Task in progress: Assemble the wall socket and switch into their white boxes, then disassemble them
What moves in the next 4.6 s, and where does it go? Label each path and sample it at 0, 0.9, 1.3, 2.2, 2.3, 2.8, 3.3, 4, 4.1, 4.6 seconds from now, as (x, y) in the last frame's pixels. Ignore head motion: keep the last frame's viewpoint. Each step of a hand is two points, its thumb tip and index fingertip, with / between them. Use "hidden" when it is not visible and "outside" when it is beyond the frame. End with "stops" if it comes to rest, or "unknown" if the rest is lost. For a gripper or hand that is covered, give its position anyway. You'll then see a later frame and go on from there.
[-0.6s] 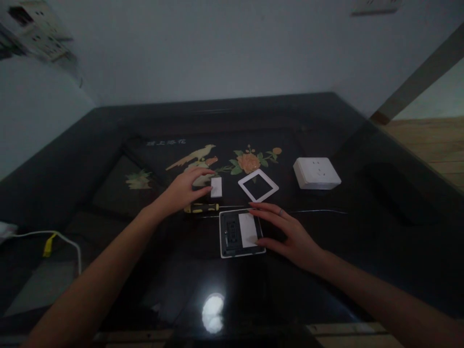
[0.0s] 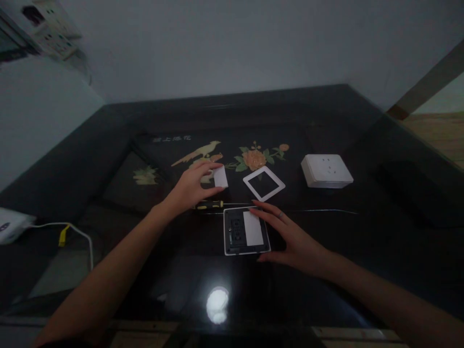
white switch rocker: (220, 177) (235, 228) (236, 229) (236, 227) (236, 228) (236, 228) (236, 229) stops
white square cover frame: (264, 184) (264, 184) (264, 184) (264, 184) (264, 184) (264, 184) (264, 184) (268, 189) (268, 187) (271, 223)
left hand: (224, 189)/(224, 169) (236, 244)/(241, 219) (237, 245)/(243, 217) (240, 232)/(241, 212) (240, 232)/(241, 212) (239, 232)/(242, 213) (237, 243)/(242, 213) (236, 237)/(241, 212) (235, 234)/(241, 211) (228, 220)/(233, 204)
right hand: (258, 261)/(249, 211) (257, 257)/(248, 210) (257, 256)/(248, 209) (257, 256)/(248, 211) (257, 256)/(248, 211) (256, 256)/(248, 210) (276, 209)/(270, 188) (270, 204)/(266, 205) (269, 200)/(266, 204) (289, 191)/(291, 203)

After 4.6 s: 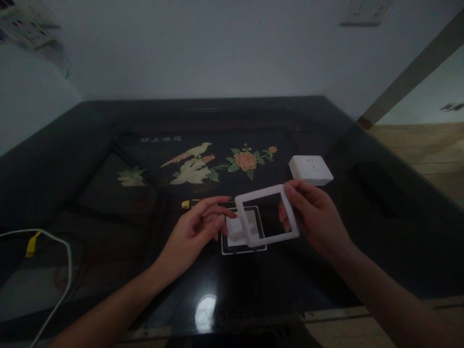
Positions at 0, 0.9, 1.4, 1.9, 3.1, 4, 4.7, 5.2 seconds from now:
white square cover frame: (267, 216) (244, 213) (244, 221) (246, 230) (243, 229) (242, 227) (242, 230) (243, 231)
left hand: (226, 215)/(230, 200) (235, 247)/(225, 194) (233, 253)/(226, 196) (236, 267)/(235, 208) (233, 250)/(235, 208) (235, 247)/(236, 208) (234, 247)/(238, 213) (234, 247)/(237, 212)
right hand: (283, 185)/(284, 196) (259, 221)/(259, 212) (269, 244)/(264, 197) (264, 255)/(251, 217) (256, 248)/(245, 206) (254, 245)/(244, 207) (255, 246)/(244, 209) (254, 249)/(244, 212)

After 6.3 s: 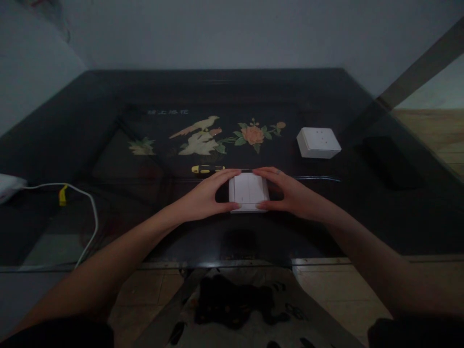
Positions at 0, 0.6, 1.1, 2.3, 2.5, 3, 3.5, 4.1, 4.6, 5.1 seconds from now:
white switch box with dark mechanism: (249, 194) (250, 193) (250, 194) (251, 193) (249, 190) (246, 200) (249, 197) (246, 188) (265, 175) (289, 141)
white switch rocker: (256, 189) (257, 190) (257, 191) hidden hidden (256, 208) (258, 200) (253, 185) (274, 166) (296, 134)
white switch rocker: (241, 189) (242, 191) (242, 193) hidden hidden (237, 208) (240, 197) (237, 185) (256, 168) (281, 137)
white square cover frame: (249, 190) (250, 191) (250, 192) (251, 204) (249, 201) (246, 207) (249, 198) (245, 186) (265, 168) (289, 136)
left hand: (239, 206)/(244, 173) (240, 219)/(242, 169) (238, 216)/(240, 173) (238, 214)/(246, 177) (237, 210)/(243, 175) (242, 193)/(242, 179) (245, 208)/(240, 166) (243, 190)/(237, 166) (259, 193)/(261, 155) (287, 159)/(288, 124)
right hand: (258, 206)/(249, 175) (261, 218)/(252, 169) (262, 219)/(252, 172) (267, 210)/(256, 175) (264, 204)/(258, 176) (258, 195)/(252, 179) (257, 187)/(252, 176) (251, 219)/(248, 165) (271, 186)/(268, 147) (323, 139)/(327, 114)

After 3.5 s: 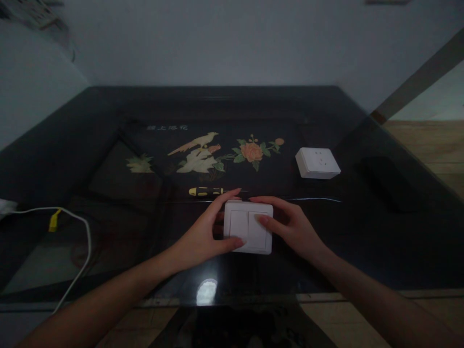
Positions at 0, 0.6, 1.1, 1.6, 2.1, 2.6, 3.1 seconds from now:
white switch box with dark mechanism: (248, 228) (243, 216) (261, 201) (285, 164) (284, 164) (310, 204) (327, 193)
white switch rocker: (257, 231) (252, 213) (273, 194) (295, 158) (292, 158) (319, 199) (339, 188)
white switch rocker: (239, 227) (235, 214) (254, 196) (280, 160) (280, 158) (305, 200) (321, 188)
white square cover frame: (248, 229) (243, 214) (261, 195) (284, 159) (284, 159) (310, 201) (328, 190)
left hand: (244, 241)/(239, 192) (242, 220)/(236, 191) (258, 223)/(259, 182) (287, 183)/(287, 147) (285, 161)/(285, 150) (307, 225)/(314, 186) (329, 211)/(331, 167)
right hand: (256, 217)/(251, 203) (250, 252)/(247, 192) (271, 217)/(267, 174) (322, 166)/(325, 141) (316, 160)/(319, 152) (315, 161)/(316, 153) (327, 160)/(326, 153)

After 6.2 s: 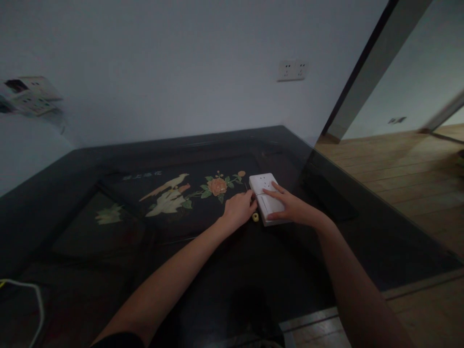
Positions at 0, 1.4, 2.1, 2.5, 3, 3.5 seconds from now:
yellow and black screwdriver: (254, 206) (243, 204) stops
left hand: (257, 205)/(253, 198) (199, 264)/(198, 269) (198, 259)/(196, 268) stops

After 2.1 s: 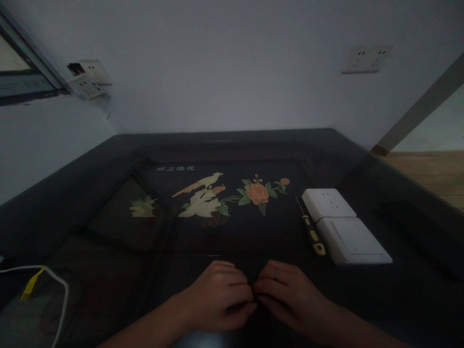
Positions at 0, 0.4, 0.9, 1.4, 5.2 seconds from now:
left hand: (256, 301)/(248, 307) (257, 304)/(249, 309) (257, 302)/(247, 309) (257, 307)/(247, 311) (261, 313)/(247, 311)

